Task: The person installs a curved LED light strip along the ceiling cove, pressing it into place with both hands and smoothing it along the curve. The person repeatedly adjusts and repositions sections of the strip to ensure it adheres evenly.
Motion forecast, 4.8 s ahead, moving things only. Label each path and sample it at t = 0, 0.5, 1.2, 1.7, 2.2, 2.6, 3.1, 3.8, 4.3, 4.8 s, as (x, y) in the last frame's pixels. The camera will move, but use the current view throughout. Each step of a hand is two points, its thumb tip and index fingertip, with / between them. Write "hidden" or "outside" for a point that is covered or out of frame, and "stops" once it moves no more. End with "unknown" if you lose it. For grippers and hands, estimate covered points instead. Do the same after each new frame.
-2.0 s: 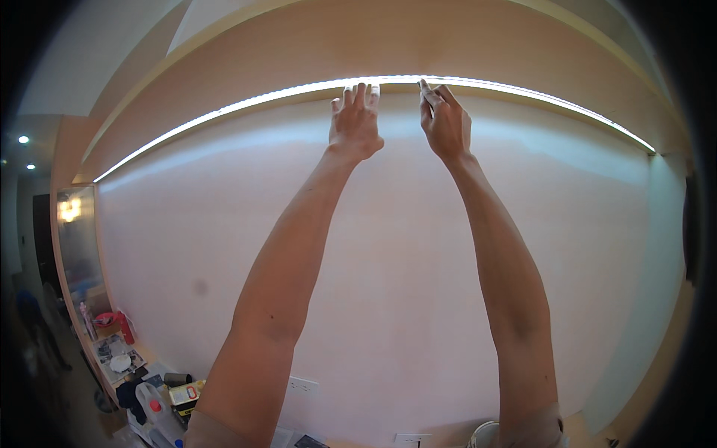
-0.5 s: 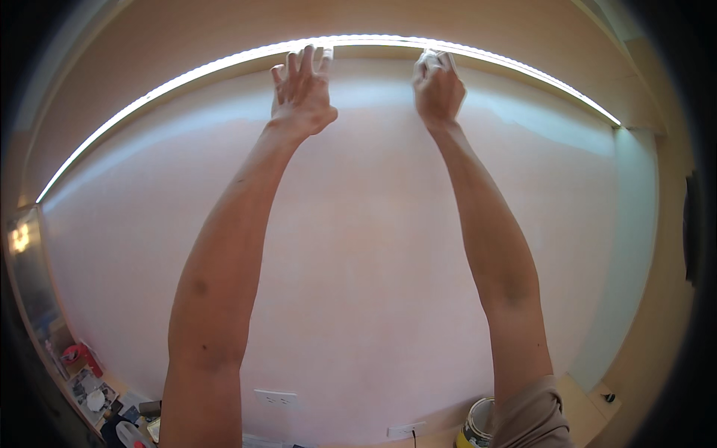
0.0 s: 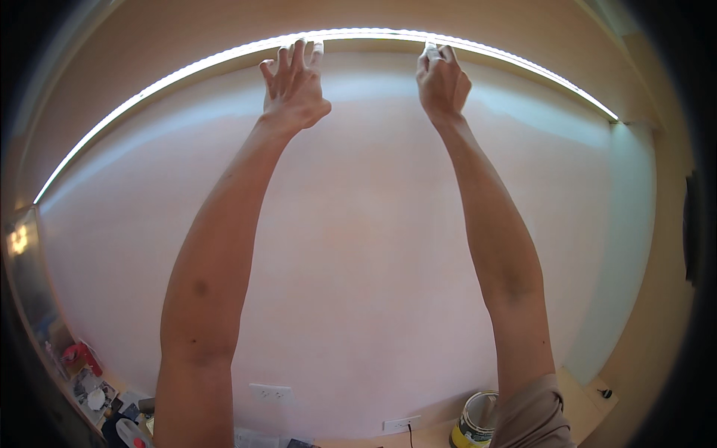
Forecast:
folded dark sandpaper: (428, 58) (406, 57) (409, 52) (495, 143) (493, 141) (492, 143) (484, 72) (473, 65) (469, 61) (481, 62)
left hand: (303, 98)/(310, 45) (301, 98)/(310, 47) (300, 99)/(309, 47) (402, 91)/(401, 41) (427, 89)/(427, 42) (442, 92)/(448, 47) (355, 79)/(363, 37) (341, 86)/(354, 37) (341, 88)/(353, 37) (352, 94)/(350, 41)
right hand: (411, 53)/(413, 51) (408, 55)/(405, 45) (404, 54)/(407, 55) (493, 135)/(495, 121) (491, 136)/(492, 122) (490, 135)/(491, 121) (483, 66)/(483, 54) (467, 61)/(468, 52) (465, 67)/(464, 52) (472, 67)/(471, 61)

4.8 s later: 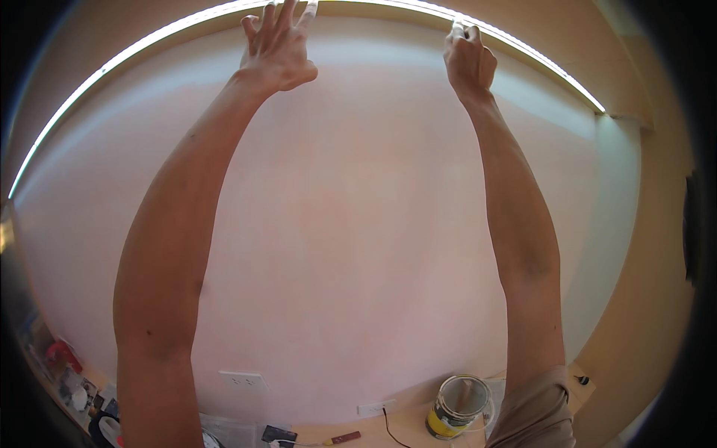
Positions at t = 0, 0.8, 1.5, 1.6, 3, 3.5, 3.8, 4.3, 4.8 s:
folded dark sandpaper: (457, 32) (411, 18) (430, 28) (415, 25) (378, 18) (416, 28) (409, 24) (467, 58) (520, 128)
left hand: (302, 63)/(304, 6) (291, 63)/(295, 8) (297, 70)/(301, 15) (298, 68)/(302, 12) (289, 71)/(290, 11) (290, 71)/(288, 12) (288, 68)/(291, 10) (294, 64)/(311, 8) (424, 69)/(427, 18)
right hand: (446, 37)/(445, 31) (422, 29)/(426, 30) (427, 37)/(429, 40) (417, 33)/(419, 35) (380, 27)/(385, 29) (401, 26)/(404, 30) (391, 24)/(394, 29) (460, 56)/(461, 46) (517, 119)/(515, 106)

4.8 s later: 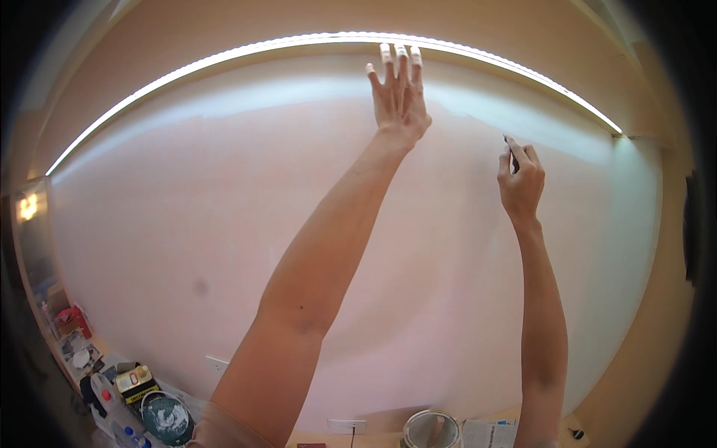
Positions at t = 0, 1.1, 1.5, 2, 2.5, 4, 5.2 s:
folded dark sandpaper: (513, 158) (437, 65) (403, 62) (433, 63) (395, 59) (427, 60) (454, 66)
left hand: (409, 101)/(407, 48) (325, 88)/(336, 43) (329, 90)/(338, 47) (326, 93)/(336, 46) (323, 94)/(333, 42) (311, 91)/(328, 41) (305, 93)/(323, 41)
right hand: (509, 149)/(508, 135) (428, 57)/(430, 56) (409, 57)/(411, 52) (420, 59)/(421, 55) (399, 60)/(399, 56) (429, 66)/(430, 63) (458, 65)/(458, 62)

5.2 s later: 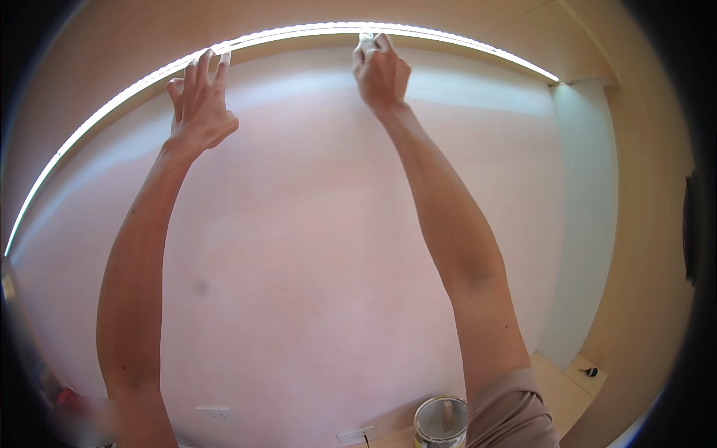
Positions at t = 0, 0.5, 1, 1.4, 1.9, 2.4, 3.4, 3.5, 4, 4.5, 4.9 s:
folded dark sandpaper: (365, 48) (376, 48) (388, 51) (468, 146) (469, 142) (466, 140) (373, 45) (373, 45) (372, 40) (365, 39) (360, 41)
left hand: (214, 114)/(224, 54) (217, 112)/(224, 55) (217, 113)/(223, 56) (337, 91)/(310, 39) (387, 82)/(369, 35) (362, 80)/(353, 35) (246, 105)/(252, 51) (244, 104)/(249, 49) (259, 103)/(259, 45) (253, 104)/(249, 45) (257, 104)/(255, 46)
right hand: (369, 46)/(370, 42) (361, 44)/(367, 36) (389, 51)/(389, 39) (471, 136)/(474, 119) (468, 135)/(468, 119) (464, 134)/(464, 118) (373, 44)/(376, 47) (371, 42)/(374, 44) (375, 37)/(378, 41) (356, 39)/(358, 43) (349, 39)/(352, 44)

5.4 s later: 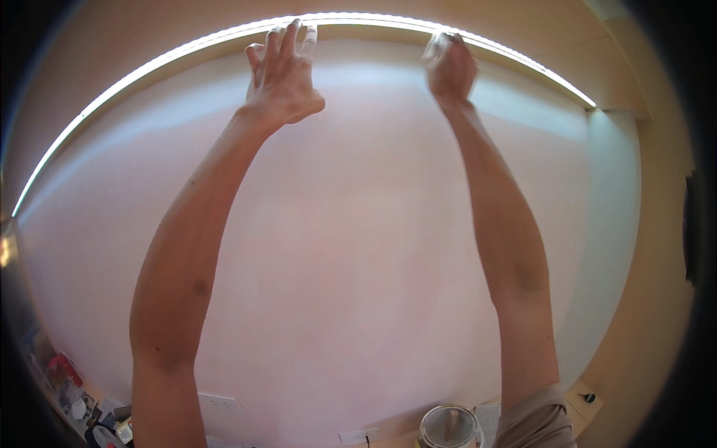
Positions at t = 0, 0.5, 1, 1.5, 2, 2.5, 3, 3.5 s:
folded dark sandpaper: (436, 46) (404, 36) (320, 38) (382, 38) (349, 39) (349, 40) (385, 38) (458, 50)
left hand: (290, 89)/(299, 27) (284, 91)/(292, 28) (279, 85)/(289, 29) (271, 84)/(292, 31) (276, 85)/(294, 32) (253, 86)/(272, 30) (245, 83)/(276, 28) (235, 84)/(268, 27)
right hand: (427, 38)/(430, 44) (417, 40)/(418, 43) (330, 49)/(328, 41) (371, 37)/(371, 26) (358, 40)/(357, 36) (356, 45)/(350, 35) (390, 46)/(389, 41) (455, 50)/(456, 51)

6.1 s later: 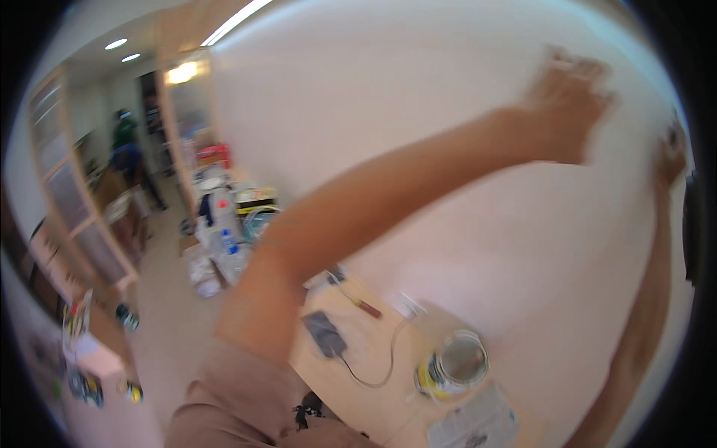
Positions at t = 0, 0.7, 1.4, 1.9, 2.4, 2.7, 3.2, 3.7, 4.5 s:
folded dark sandpaper: (672, 137) (383, 343) (436, 353) (649, 116) hidden hidden hidden hidden hidden
left hand: (590, 141)/(615, 96) (366, 335)/(372, 324) (391, 349)/(399, 344) (479, 173)/(486, 147) (499, 87)/(501, 66) (498, 88)/(500, 67) (501, 89)/(504, 66) stops

